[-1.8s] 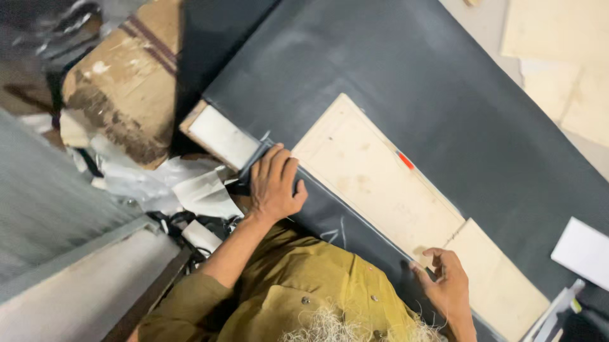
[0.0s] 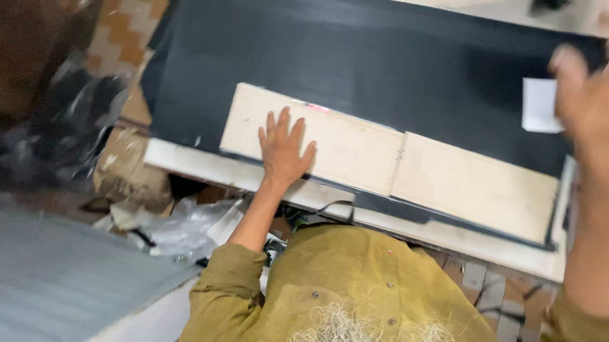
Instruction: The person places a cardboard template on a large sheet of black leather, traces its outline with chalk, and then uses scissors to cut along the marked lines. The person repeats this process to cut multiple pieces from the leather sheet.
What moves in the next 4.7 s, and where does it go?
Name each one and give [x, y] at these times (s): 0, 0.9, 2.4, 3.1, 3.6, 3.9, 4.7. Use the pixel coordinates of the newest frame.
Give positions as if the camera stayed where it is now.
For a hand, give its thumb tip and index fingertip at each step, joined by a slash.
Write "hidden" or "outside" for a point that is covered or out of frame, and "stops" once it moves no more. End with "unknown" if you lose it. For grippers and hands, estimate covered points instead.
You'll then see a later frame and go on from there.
cardboard template with red tape: [316, 143] [297, 134] [288, 133] stops
plain cardboard template: [474, 188] [454, 175] [445, 177] [404, 183] stops
pale tailor's chalk: hidden hidden hidden [402, 163] [250, 113] [245, 90] [234, 36]
left hand: [314, 146]/[302, 120] [281, 141]/[260, 113] [197, 148]/[202, 138] [237, 137]/[223, 116] [266, 139]/[249, 116] [270, 141]/[265, 144] [266, 139]/[250, 114]
right hand: [541, 87]/[557, 64] [393, 179]/[396, 164] [376, 181]/[387, 160] [386, 164]/[397, 136] [252, 118]/[244, 111] [206, 129]/[186, 128] [247, 36]/[239, 32]

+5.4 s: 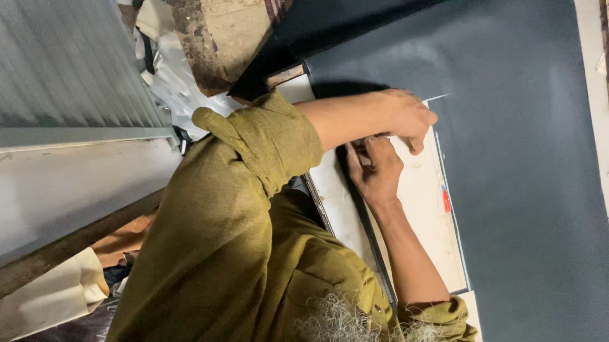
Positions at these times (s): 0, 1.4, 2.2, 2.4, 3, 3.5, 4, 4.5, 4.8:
cardboard template with red tape: [417, 199] [417, 199] [417, 199] [403, 205] [394, 195] [410, 221] [466, 160] [439, 82] [431, 88]
plain cardboard template: [470, 318] [470, 318] outside outside outside [436, 304] [462, 175] [433, 90] [428, 96]
pale tailor's chalk: hidden [437, 107] outside outside outside outside [442, 313] [444, 194] [452, 249]
left hand: [414, 152]/[414, 143] [400, 204]/[422, 158] [405, 197]/[423, 159] [388, 173]/[404, 129] [382, 151]/[384, 129] [409, 201]/[414, 188] [381, 134]/[392, 99] [351, 82]/[344, 39] [347, 90]/[334, 44]
right hand: [351, 148]/[360, 141] [447, 121]/[461, 104] outside outside outside outside [444, 324]/[466, 321] [454, 210]/[469, 199] [456, 266]/[471, 257]

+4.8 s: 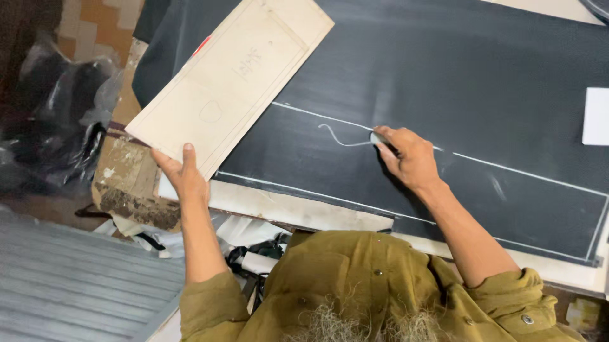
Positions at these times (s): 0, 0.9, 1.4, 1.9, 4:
cardboard template with red tape: [231, 84] [377, 118] [407, 120] [401, 120] [563, 55]
plain cardboard template: [225, 93] [369, 132] [399, 138] [389, 134] [529, 53]
pale tailor's chalk: [378, 139] [571, 196] [556, 228] [570, 218] outside
left hand: [191, 146]/[155, 136] [302, 182]/[279, 161] [338, 184]/[318, 165] [332, 183]/[310, 166] [508, 196]/[518, 162]
right hand: [377, 150]/[375, 133] [576, 203]/[594, 188] [567, 231]/[583, 216] [579, 227]/[598, 212] outside

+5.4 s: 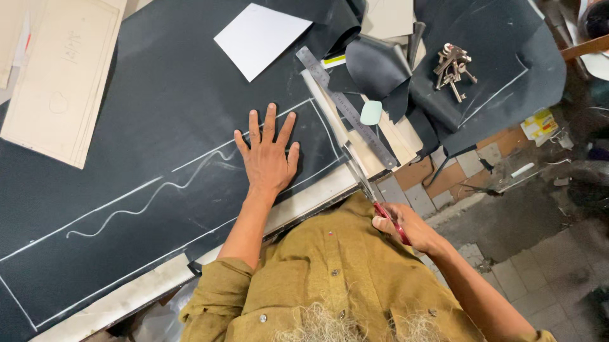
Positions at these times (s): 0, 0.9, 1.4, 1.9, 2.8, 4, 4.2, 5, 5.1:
red-handled scissors: [374, 198] [364, 190] [357, 182] [348, 169] [342, 160] [379, 95] [384, 84] [389, 139] [387, 141]
left hand: [296, 146]/[292, 115] [296, 146]/[291, 115] [295, 147]/[291, 116] [294, 146]/[289, 116] [294, 147]/[287, 116] [302, 146]/[259, 141] [299, 145]/[257, 142] [332, 170]/[340, 173] [333, 170]/[341, 174]
right hand: [373, 224]/[387, 227] [359, 209]/[375, 220] [350, 203]/[367, 216] [338, 190]/[358, 205] [331, 172]/[349, 189] [388, 101]/[413, 99] [401, 94]/[423, 81] [409, 148]/[416, 142] [408, 149]/[414, 144]

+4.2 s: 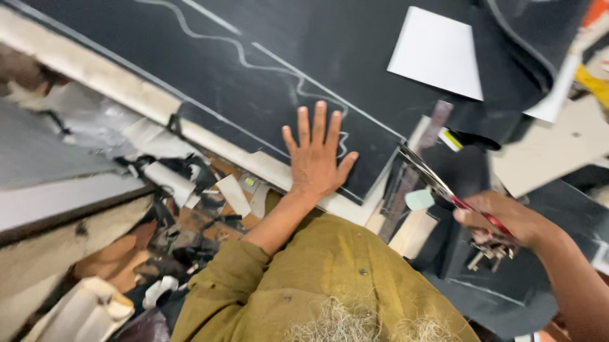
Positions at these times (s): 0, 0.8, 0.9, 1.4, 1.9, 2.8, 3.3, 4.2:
red-handled scissors: [449, 196] [401, 226] [398, 225] [398, 224] [388, 218] [373, 208] [370, 208] [345, 190]
left hand: [353, 153]/[335, 112] [345, 195]/[346, 202] [345, 195]/[346, 203] [346, 195]/[346, 204] [346, 196]/[346, 204] [323, 185]/[327, 187] [313, 179]/[319, 181] [290, 165]/[297, 165]
right hand: [449, 216]/[471, 227] [406, 250]/[411, 251] [405, 250]/[409, 249] [402, 248]/[413, 249] [394, 244]/[402, 246] [378, 233]/[389, 236] [372, 233]/[387, 236] [346, 213]/[368, 218]

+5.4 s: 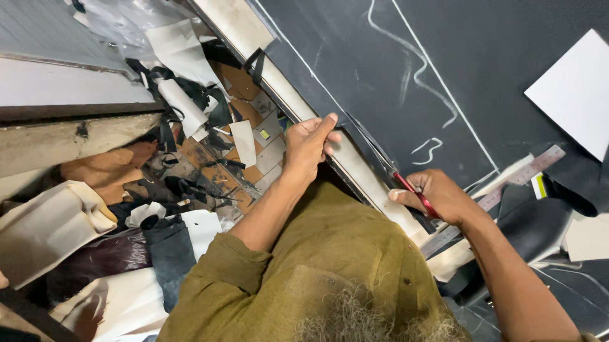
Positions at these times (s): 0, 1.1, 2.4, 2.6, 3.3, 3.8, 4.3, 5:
red-handled scissors: [392, 172] [364, 138] [336, 99] [324, 80] [325, 85] [313, 73] [308, 64] [281, 26]
left hand: [333, 115]/[335, 129] [325, 110]/[327, 122] [301, 88]/[306, 96] [300, 88]/[306, 96] [256, 11]/[262, 22] [259, 13]/[265, 24] [259, 17]/[266, 26] [260, 18]/[265, 26]
right hand: [387, 195]/[404, 203] [360, 166]/[379, 172] [329, 122]/[352, 133] [319, 105]/[339, 117] [320, 112]/[337, 122] [311, 95]/[327, 109] [302, 90]/[320, 99] [278, 48]/[300, 67]

